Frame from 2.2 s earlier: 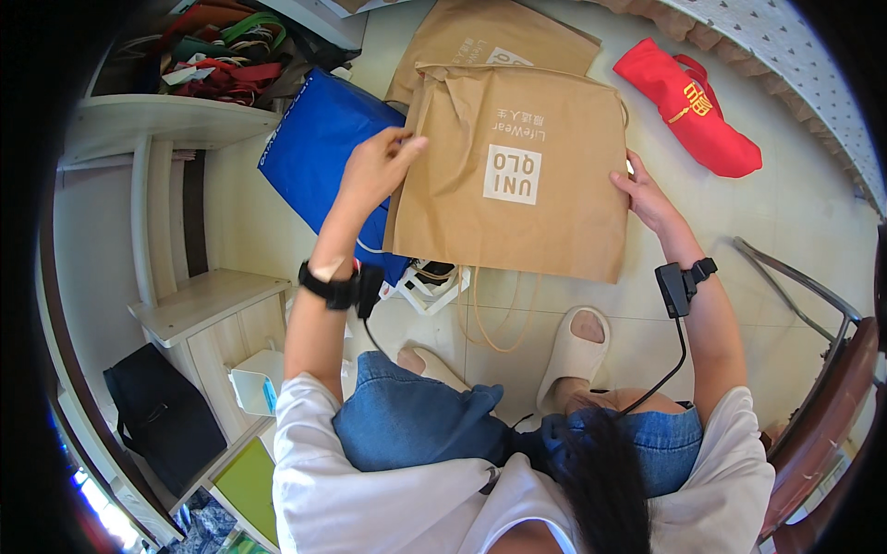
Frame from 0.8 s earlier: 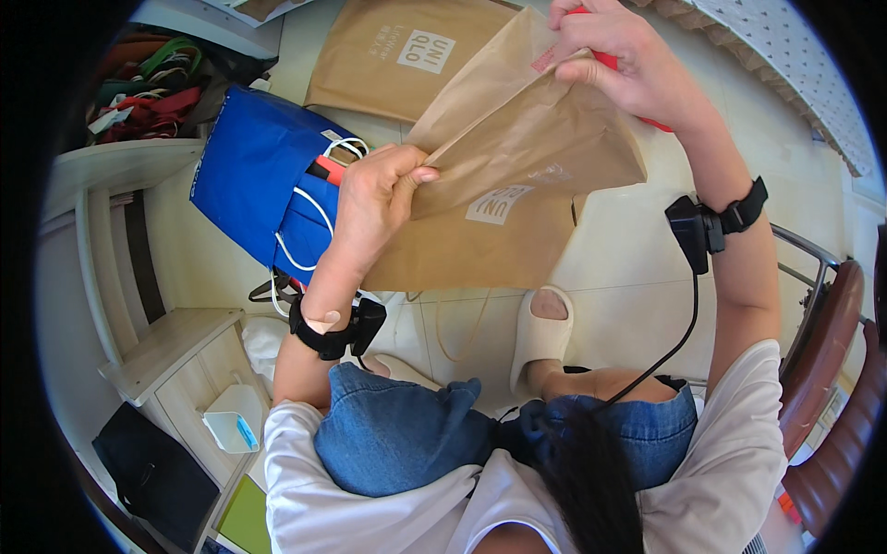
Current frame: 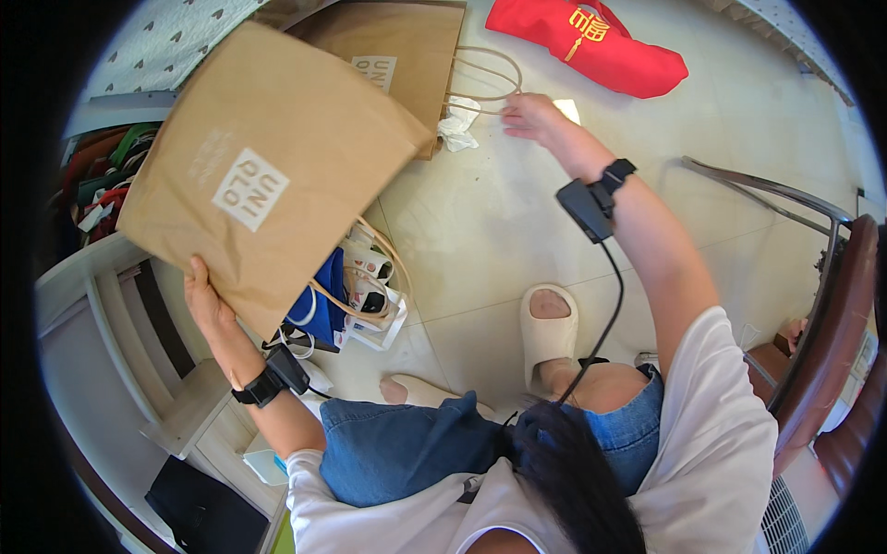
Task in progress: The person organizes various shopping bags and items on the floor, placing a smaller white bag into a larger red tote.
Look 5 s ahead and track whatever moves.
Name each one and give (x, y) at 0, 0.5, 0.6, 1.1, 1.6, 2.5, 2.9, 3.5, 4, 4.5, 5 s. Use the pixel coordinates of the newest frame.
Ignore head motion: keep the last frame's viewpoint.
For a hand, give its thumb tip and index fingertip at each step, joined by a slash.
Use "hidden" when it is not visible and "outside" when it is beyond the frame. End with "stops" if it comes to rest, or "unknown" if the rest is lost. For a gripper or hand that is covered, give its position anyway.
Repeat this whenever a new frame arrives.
brown Uniqlo paper bag: (266, 169) (230, 200) (216, 198) (201, 161) (310, 152) (475, 198) (461, 171) (460, 169) (522, 83) (513, 78) (513, 78)
brown Uniqlo paper bag: (395, 62) (356, 79) (384, 86) (392, 161) (374, 104) (374, 104) (374, 104) (371, 96) outside hidden hidden
blue Urban Revivo bag bundled with other paper bags: (322, 298) (322, 298) (322, 298) (322, 298) (322, 298) (322, 298) (322, 298) (322, 298) (322, 298) (322, 298) (224, 276)
left hand: (198, 255)/(200, 245) (189, 295)/(196, 279) (193, 290)/(205, 270) (225, 264)/(225, 239) (245, 246)/(252, 228) (399, 227)/(396, 210) (390, 200)/(333, 172) (422, 183)/(379, 148) (429, 273)/(422, 233) (269, 322)/(261, 320) (277, 288)/(301, 273)
right hand: (499, 93)/(501, 98) (482, 52)/(468, 66) (536, 57)/(519, 72) (535, 322)/(508, 328) (534, 195)/(518, 193) (587, 127)/(588, 128) (540, 90)/(550, 81) (512, 87)/(533, 78) (598, 25)/(618, 19) (360, 152)/(367, 134) (309, 173)/(332, 183)

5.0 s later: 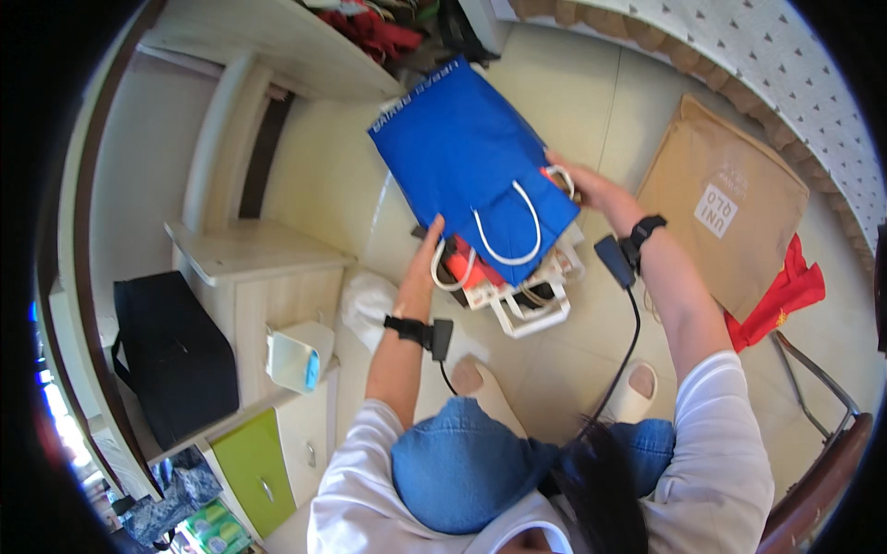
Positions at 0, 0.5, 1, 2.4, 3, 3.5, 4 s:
blue Urban Revivo bag bundled with other paper bags: (471, 169) (490, 211) (483, 185) outside outside outside (411, 22)
left hand: (436, 220)/(453, 224) (450, 266)/(456, 258) (449, 249)/(445, 239) (388, 59)/(403, 53) (369, 69)/(391, 65) (357, 62)/(378, 60) (400, 82)/(415, 86)
right hand: (544, 156)/(539, 177) (555, 205)/(557, 210) (562, 228)/(579, 167) outside outside outside (453, 29)/outside

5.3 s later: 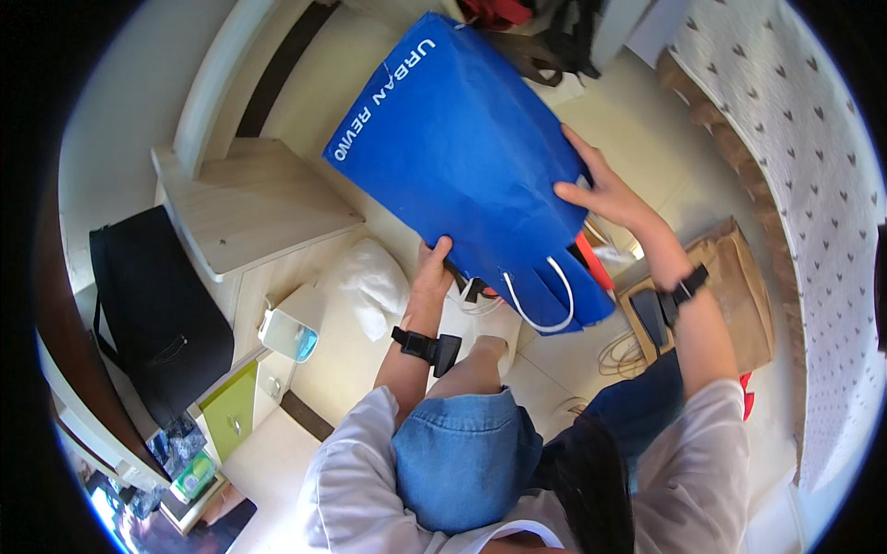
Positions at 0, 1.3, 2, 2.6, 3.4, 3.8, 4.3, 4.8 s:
blue Urban Revivo bag bundled with other paper bags: (464, 173) (623, 214) (613, 204) (616, 211) stops
translucent white bag: (371, 284) (371, 284) (371, 284) (376, 278) (448, 212) (459, 194) (461, 83) outside
left hand: (446, 234)/(443, 218) (569, 260)/(554, 243) (562, 267)/(554, 243) (387, 302)/(349, 298) (415, 220)/(441, 204) (433, 208)/(446, 192) (472, 125)/(419, 77) (487, 5)/outside
right hand: (555, 190)/(565, 128) (675, 247)/(690, 213) (633, 251)/(668, 199) (644, 242)/(675, 195) (635, 242)/(670, 194) (633, 244)/(670, 197) (628, 243)/(665, 194) (625, 245)/(661, 195)

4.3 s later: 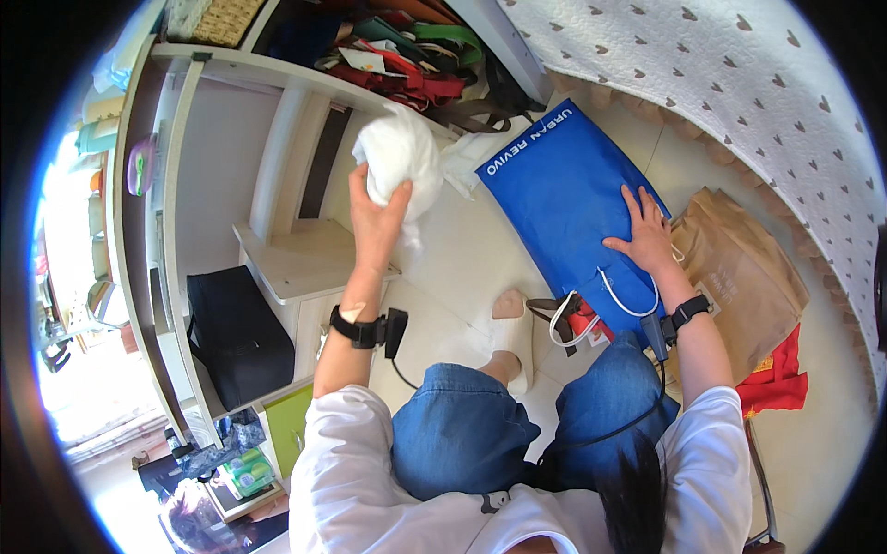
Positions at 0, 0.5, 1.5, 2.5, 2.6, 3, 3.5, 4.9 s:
blue Urban Revivo bag bundled with other paper bags: (575, 211) (575, 211) (575, 211) (580, 215) (578, 213) (559, 198) (554, 178) (500, 39)
translucent white bag: (399, 159) (398, 81) (194, 374) (483, 253) (484, 252) (484, 257) (497, 254) (437, 134)
left hand: (410, 183)/(377, 163) (400, 103)/(386, 76) (196, 451)/(196, 411) (520, 230)/(521, 206) (526, 223)/(528, 204) (520, 227)/(536, 227) (530, 217)/(539, 212) (413, 63)/(425, 57)
right hand: (607, 244)/(626, 186) (606, 247)/(625, 189) (595, 240)/(615, 183) (625, 217)/(658, 195) (626, 218)/(657, 196) (597, 214)/(633, 188) (569, 209)/(596, 165) (484, 117)/(519, 59)

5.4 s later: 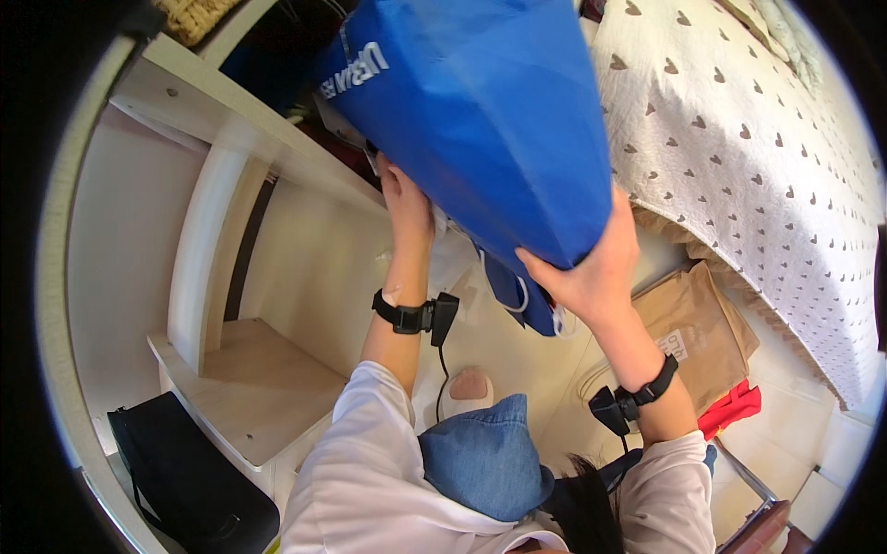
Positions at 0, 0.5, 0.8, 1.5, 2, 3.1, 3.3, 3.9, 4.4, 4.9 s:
blue Urban Revivo bag bundled with other paper bags: (478, 125) (605, 288) (615, 293) (600, 300) (590, 300) stops
translucent white bag: (450, 256) (500, 303) (506, 328) stops
dark brown bag straps: (453, 204) (453, 204) (453, 204) (442, 200) (422, 222) (412, 199) (406, 193) (414, 167) (433, 190) (455, 215)
left hand: (394, 157)/(399, 144) (552, 338)/(542, 303) (506, 269)/(505, 262) (494, 194)/(509, 177) (413, 215)/(410, 211) (390, 204)/(391, 193) (394, 185)/(394, 179) (393, 173)/(390, 173) (374, 209)/(373, 210) (492, 176)/(479, 165)
right hand: (533, 247)/(600, 167) (657, 348)/(677, 288) (667, 334)/(687, 280) (656, 332)/(680, 275) (645, 302)/(652, 253) (477, 344)/(470, 313) (476, 346)/(471, 314) (481, 347)/(474, 317) (483, 347)/(477, 318) (490, 342)/(478, 321)

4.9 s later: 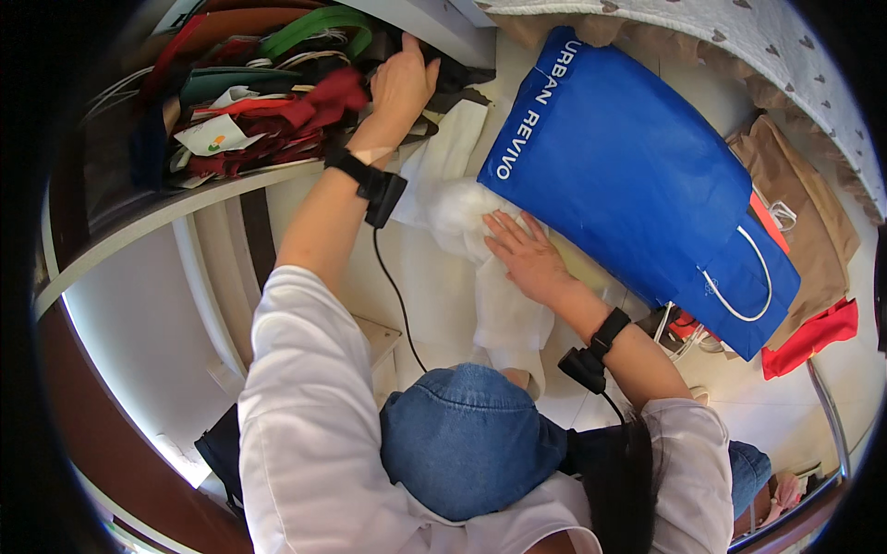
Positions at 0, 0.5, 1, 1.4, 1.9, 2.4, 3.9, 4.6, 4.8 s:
small white drawstring pouch: (446, 152) (446, 152) (446, 152) (446, 152) (446, 152) (446, 152) (449, 147) (531, 240) (645, 278)
dark brown bag straps: (420, 127) (415, 137) (385, 119) (388, 100) (380, 51) (369, 54) hidden hidden hidden
left hand: (442, 66)/(423, 60) (400, 142)/(384, 120) (380, 76)/(383, 65) (366, 87)/(359, 81) (354, 56)/(350, 61) (346, 55)/(334, 55) (437, 157)/(421, 144) (436, 168)/(449, 138) (514, 173)/(525, 131)
right hand: (514, 261)/(492, 239) (511, 265)/(491, 238) (512, 260)/(489, 236) (511, 262)/(489, 237) (512, 269)/(492, 238) (498, 273)/(478, 241) (542, 283)/(526, 256) (554, 293)/(579, 193) (646, 233)/(632, 208)

